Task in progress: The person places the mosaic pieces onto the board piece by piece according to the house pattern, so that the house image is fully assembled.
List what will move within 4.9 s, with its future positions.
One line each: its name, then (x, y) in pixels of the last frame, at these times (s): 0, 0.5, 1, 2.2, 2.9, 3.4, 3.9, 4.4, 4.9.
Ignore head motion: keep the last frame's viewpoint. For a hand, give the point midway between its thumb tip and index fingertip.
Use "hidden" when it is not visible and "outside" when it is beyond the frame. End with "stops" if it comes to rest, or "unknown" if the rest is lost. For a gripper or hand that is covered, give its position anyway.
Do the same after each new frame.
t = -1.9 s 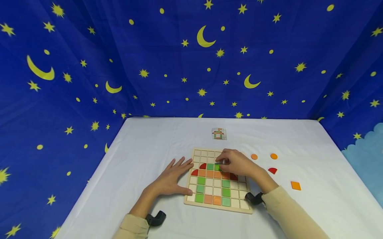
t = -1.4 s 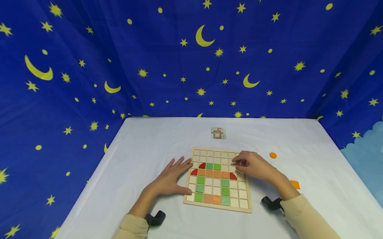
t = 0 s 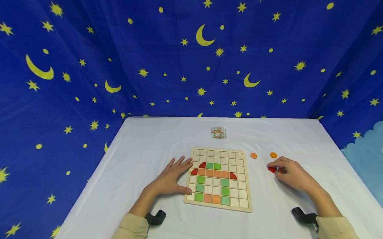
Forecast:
red quarter-circle tile: (272, 170) (270, 170) (264, 170) (242, 165) (228, 165) (225, 167) stops
right hand: (271, 170) (269, 171) (263, 171) (241, 167) (227, 166) (224, 168) (227, 167) (245, 169) (263, 174)

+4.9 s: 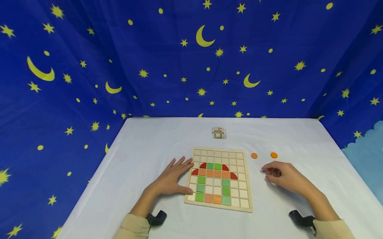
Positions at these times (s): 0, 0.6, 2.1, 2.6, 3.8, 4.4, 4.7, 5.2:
orange square tile: hidden hidden (284, 182) (274, 177) (252, 168) (242, 165) (238, 163) (231, 161)
right hand: (264, 174) (283, 180) (282, 183) (273, 178) (252, 169) (242, 165) (237, 164) (230, 161)

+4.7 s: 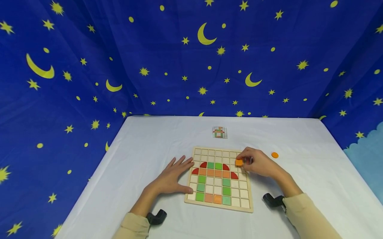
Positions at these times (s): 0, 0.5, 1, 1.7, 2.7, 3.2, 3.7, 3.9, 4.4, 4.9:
orange square tile: (239, 163) (232, 160) (225, 160) (219, 159) stops
pale orange round tile: (255, 155) (255, 155) (255, 155) (255, 155) (255, 155) (255, 155) (254, 156) (251, 155) (242, 154) (233, 153)
right hand: (238, 164) (231, 160) (223, 160) (218, 159) (244, 157) (254, 155) (252, 155) (250, 155) (241, 155) (231, 154)

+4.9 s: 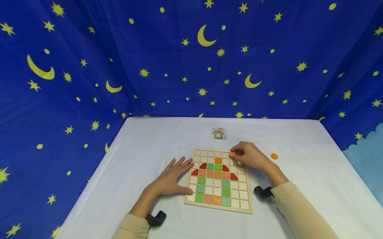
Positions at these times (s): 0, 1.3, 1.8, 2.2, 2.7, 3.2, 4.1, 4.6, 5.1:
pale orange round tile: (232, 154) (218, 154) stops
bright orange round tile: (274, 156) (274, 156) (274, 156) (274, 156) (274, 156) (274, 156) (267, 156) (256, 155) (245, 154)
right hand: (230, 155) (217, 154) (225, 153) (238, 154) (256, 156) (272, 156) (265, 157) (255, 155) (244, 155)

